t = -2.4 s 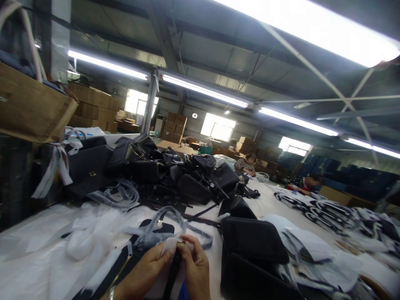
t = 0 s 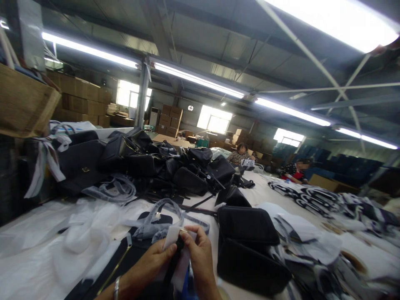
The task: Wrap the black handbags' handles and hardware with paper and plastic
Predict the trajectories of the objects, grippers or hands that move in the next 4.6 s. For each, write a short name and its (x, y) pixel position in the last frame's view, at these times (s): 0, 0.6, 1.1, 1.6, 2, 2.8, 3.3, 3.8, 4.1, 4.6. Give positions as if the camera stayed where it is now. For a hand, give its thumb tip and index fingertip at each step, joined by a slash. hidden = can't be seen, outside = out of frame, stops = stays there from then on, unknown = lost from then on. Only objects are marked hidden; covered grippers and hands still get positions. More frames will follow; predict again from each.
white wrapping paper strip: (173, 238) (173, 236) (173, 235) (173, 234) (170, 236) (171, 239) (182, 245) (189, 248) (180, 251) (175, 250)
left hand: (179, 244)/(187, 241) (181, 241)/(188, 241) (180, 239)/(186, 233) (178, 239)/(184, 231) (173, 240)/(181, 232) (178, 241)/(180, 236) (181, 250)/(187, 239) (189, 263)/(195, 246) (185, 254)/(186, 251) (182, 253)/(181, 257)
right hand: (184, 232)/(184, 232) (184, 230)/(186, 231) (183, 227)/(182, 227) (185, 239)/(180, 232) (178, 234)/(173, 241) (178, 235)/(178, 241) (187, 236)/(188, 241) (195, 239)/(190, 243) (190, 245)/(187, 247) (199, 299)/outside

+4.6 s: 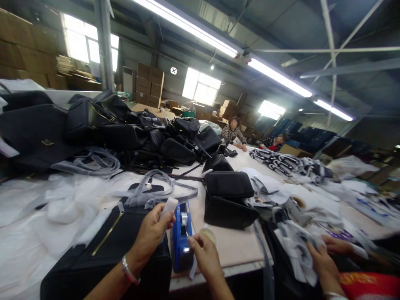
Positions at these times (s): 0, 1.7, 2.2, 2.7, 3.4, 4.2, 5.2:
white wrapping paper strip: (169, 209) (169, 209) (169, 209) (174, 212) (177, 211) (174, 209) (164, 217)
left hand: (175, 210)/(175, 214) (175, 209)/(175, 214) (175, 209)/(174, 216) (180, 210)/(181, 216) (181, 213)/(183, 217) (179, 210)/(180, 217) (165, 218)/(175, 219)
right hand: (191, 239)/(191, 246) (192, 255)/(195, 265) unknown

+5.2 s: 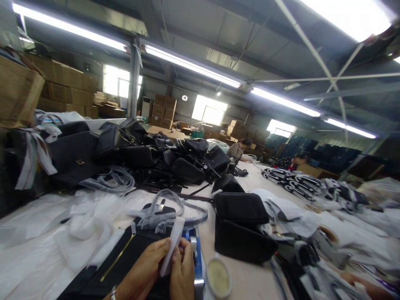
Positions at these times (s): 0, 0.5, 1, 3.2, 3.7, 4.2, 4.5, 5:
piece of clear tape: hidden hidden hidden hidden hidden (195, 256) (187, 242) (186, 236)
left hand: (176, 239)/(185, 241) (180, 241)/(182, 250) (183, 239)/(180, 255) unknown
right hand: (178, 247)/(176, 241) (169, 272)/(181, 245) (202, 268)/(202, 279) outside (333, 298)/(329, 271) (204, 258)/(198, 260) (191, 243)/(187, 247) (185, 245)/(181, 236)

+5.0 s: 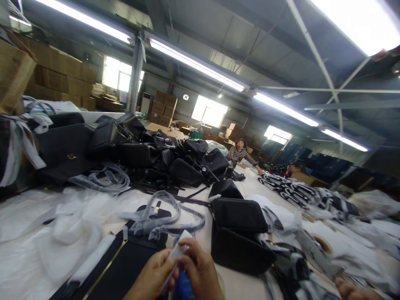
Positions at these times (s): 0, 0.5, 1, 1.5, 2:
white wrapping paper strip: (179, 249) (181, 247) (175, 246) (181, 245) (168, 248)
left hand: (181, 253)/(179, 267) (179, 253)/(181, 264) (173, 245)/(175, 254) (179, 258)/(172, 235) (173, 252)/(166, 244)
right hand: (183, 258)/(179, 248) (183, 254)/(189, 230) (184, 245)/(185, 226) (173, 250)/(183, 225) (187, 235)/(190, 217)

